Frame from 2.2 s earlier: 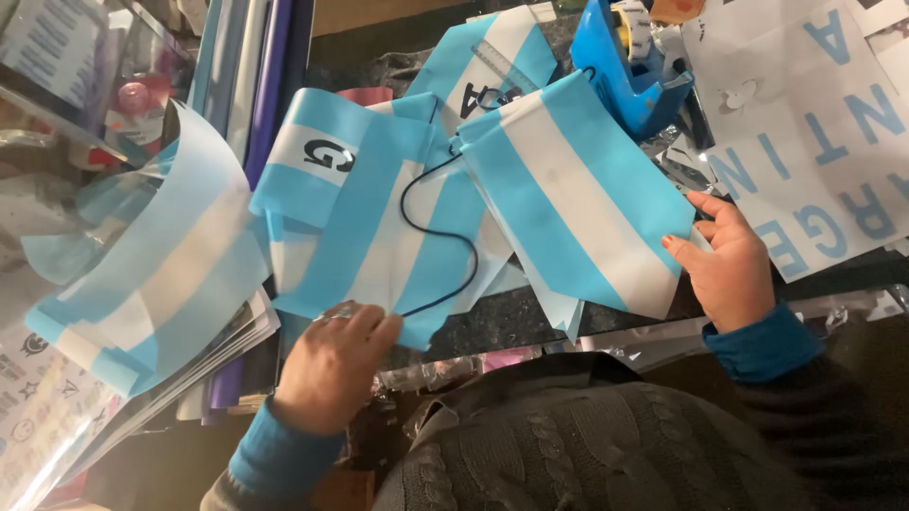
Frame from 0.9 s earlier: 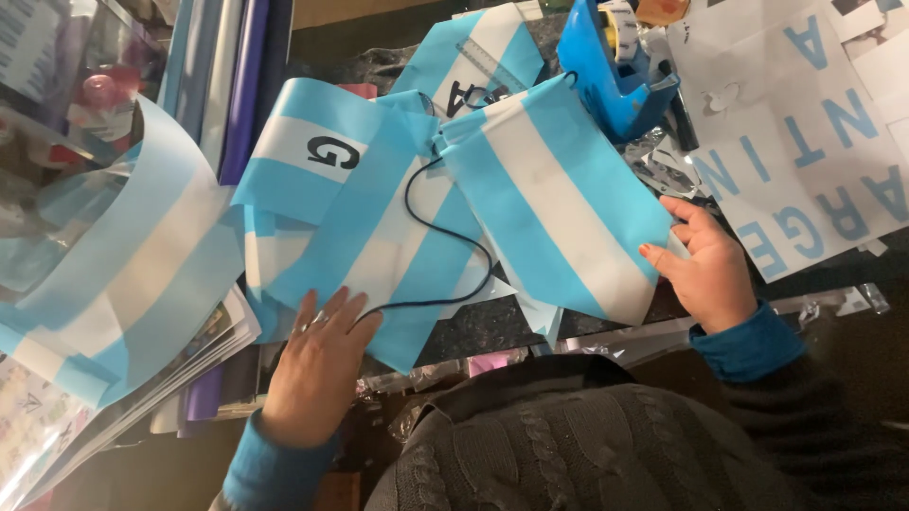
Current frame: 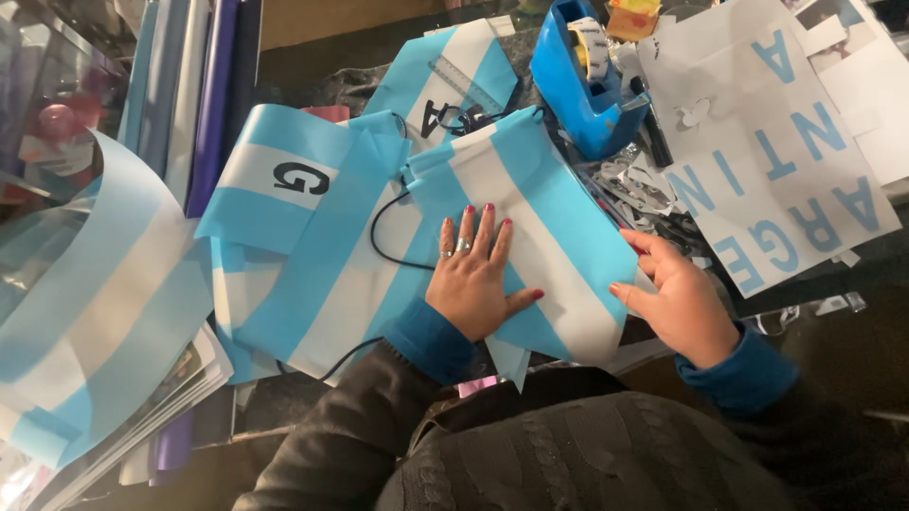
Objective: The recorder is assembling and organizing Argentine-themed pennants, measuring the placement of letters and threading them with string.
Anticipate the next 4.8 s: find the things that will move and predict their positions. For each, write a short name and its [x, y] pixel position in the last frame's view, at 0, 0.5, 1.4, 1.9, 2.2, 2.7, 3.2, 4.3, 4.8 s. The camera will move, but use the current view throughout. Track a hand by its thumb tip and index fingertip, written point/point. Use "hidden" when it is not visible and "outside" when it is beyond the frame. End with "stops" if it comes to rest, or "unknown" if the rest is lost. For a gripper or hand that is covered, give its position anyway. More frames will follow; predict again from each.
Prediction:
blue and white striped pennant: [523, 238] [529, 236] [502, 196] [493, 218] [496, 215] [495, 218] [511, 235] [482, 204] [482, 204]
black letter N sticker: hidden hidden [580, 212] [571, 208] [577, 213] [570, 214] [623, 168] [485, 231] [491, 240]
left hand: [540, 295]/[505, 222] [536, 290]/[499, 219] [498, 250]/[488, 253] [486, 241]/[478, 247] [482, 238]/[476, 246] [485, 238]/[478, 255] [500, 255]/[486, 259] [465, 231]/[478, 228] [477, 244]/[481, 240]
right hand: [614, 289]/[622, 235] [607, 245]/[599, 188] [517, 318]/[501, 268] [570, 231]/[585, 217] [571, 233]/[586, 217] [574, 229]/[586, 218] [629, 186]/[639, 181] [500, 238]/[487, 207] [496, 232]/[491, 233]

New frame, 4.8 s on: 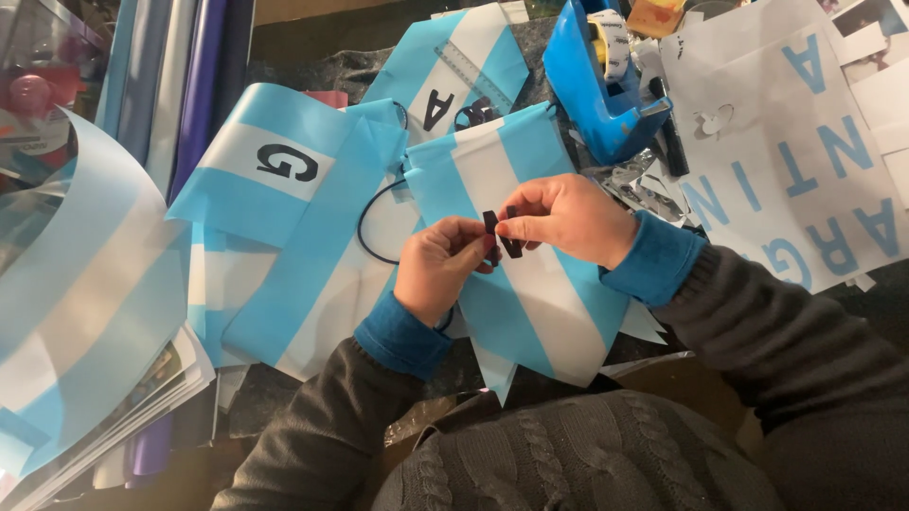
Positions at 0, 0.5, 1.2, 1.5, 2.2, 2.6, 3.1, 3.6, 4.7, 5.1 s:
black letter N sticker: [501, 234] [510, 227] [486, 234] [487, 240] [487, 238] [486, 238] [486, 237] [498, 236] [512, 217] [512, 212]
left hand: [486, 238]/[491, 235] [473, 227]/[477, 222] [477, 238]/[486, 237] [482, 245]/[486, 247] [481, 242]/[485, 245] [478, 240]/[486, 243] [477, 238]/[484, 243] [477, 235]/[480, 239] [481, 257]/[479, 255] [484, 259]/[481, 254]
right hand: [508, 226]/[501, 227] [512, 226]/[508, 220] [508, 241]/[493, 224] [510, 247]/[494, 235] [508, 247]/[498, 237] [506, 245]/[496, 236] [502, 245]/[493, 234] [493, 247]/[488, 228] [561, 156]/[550, 160] [570, 150]/[560, 157]

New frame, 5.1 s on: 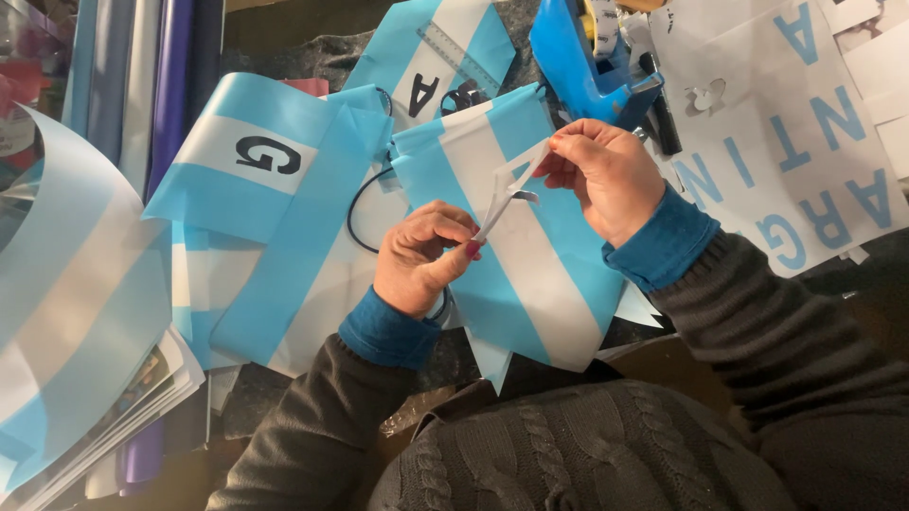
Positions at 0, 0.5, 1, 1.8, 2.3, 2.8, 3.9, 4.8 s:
black letter N sticker: [503, 204] [508, 204] [493, 221] [489, 216] [505, 221] [500, 242] [499, 258] [562, 208]
white sticker backing paper: [525, 163] [567, 130] [747, 58] [719, 103] stops
left hand: [475, 253]/[472, 249] [470, 252]/[467, 250] [463, 249]/[458, 254] [454, 240]/[459, 241] [457, 245]/[463, 245] [455, 273]/[460, 275] [471, 290]/[471, 285] [486, 452]/[483, 434]
right hand: [562, 138]/[552, 145] [612, 108]/[603, 114] [793, 54]/[801, 41] [692, 168]/[708, 165] [564, 242]/[580, 231] [540, 247]/[543, 239] [490, 293]/[487, 292] [579, 185]/[579, 184]

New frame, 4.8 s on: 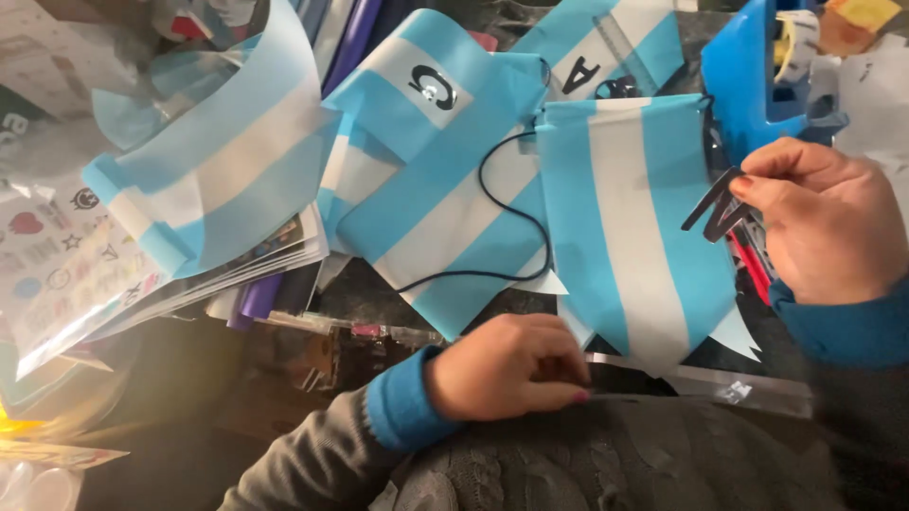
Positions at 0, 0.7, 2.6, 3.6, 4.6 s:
black letter N sticker: [719, 204] [723, 207] [901, 266] [731, 281] [716, 282]
clear plastic ruler: [625, 54] [625, 54] outside [652, 214] [603, 236]
left hand: [579, 398]/[579, 382] [418, 300]/[376, 275] outside [625, 197]/[618, 140] [599, 211]/[590, 152]
right hand: [747, 186]/[748, 184] [758, 185]/[751, 180] outside [750, 268]/[755, 267] [733, 260]/[722, 254]

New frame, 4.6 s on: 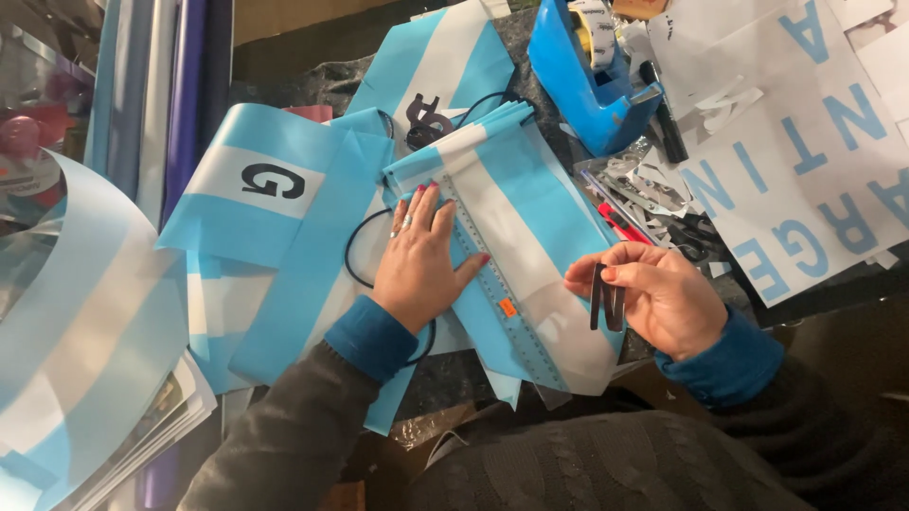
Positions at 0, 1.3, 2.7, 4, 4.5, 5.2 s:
black letter N sticker: [608, 297] [607, 295] [521, 238] [498, 249] stops
left hand: [480, 260]/[449, 206] [483, 264]/[438, 201] [497, 300]/[425, 201] stops
right hand: [614, 270]/[603, 269] [618, 268]/[605, 265] [509, 213]/[508, 220] [483, 223]/[491, 235] stops

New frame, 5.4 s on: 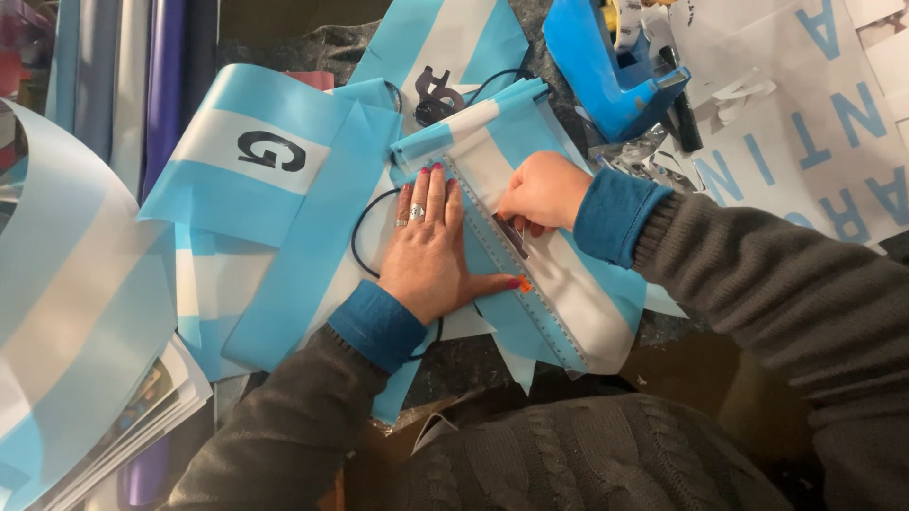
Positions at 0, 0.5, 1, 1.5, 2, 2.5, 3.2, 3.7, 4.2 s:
right hand: [501, 207]/[510, 218] [499, 208]/[509, 219] [497, 211]/[517, 225] [502, 213]/[522, 225] [498, 221]/[529, 220] [523, 242]/[547, 240] [560, 221]/[568, 227] [531, 248]/[495, 220] [567, 257]/[527, 238]

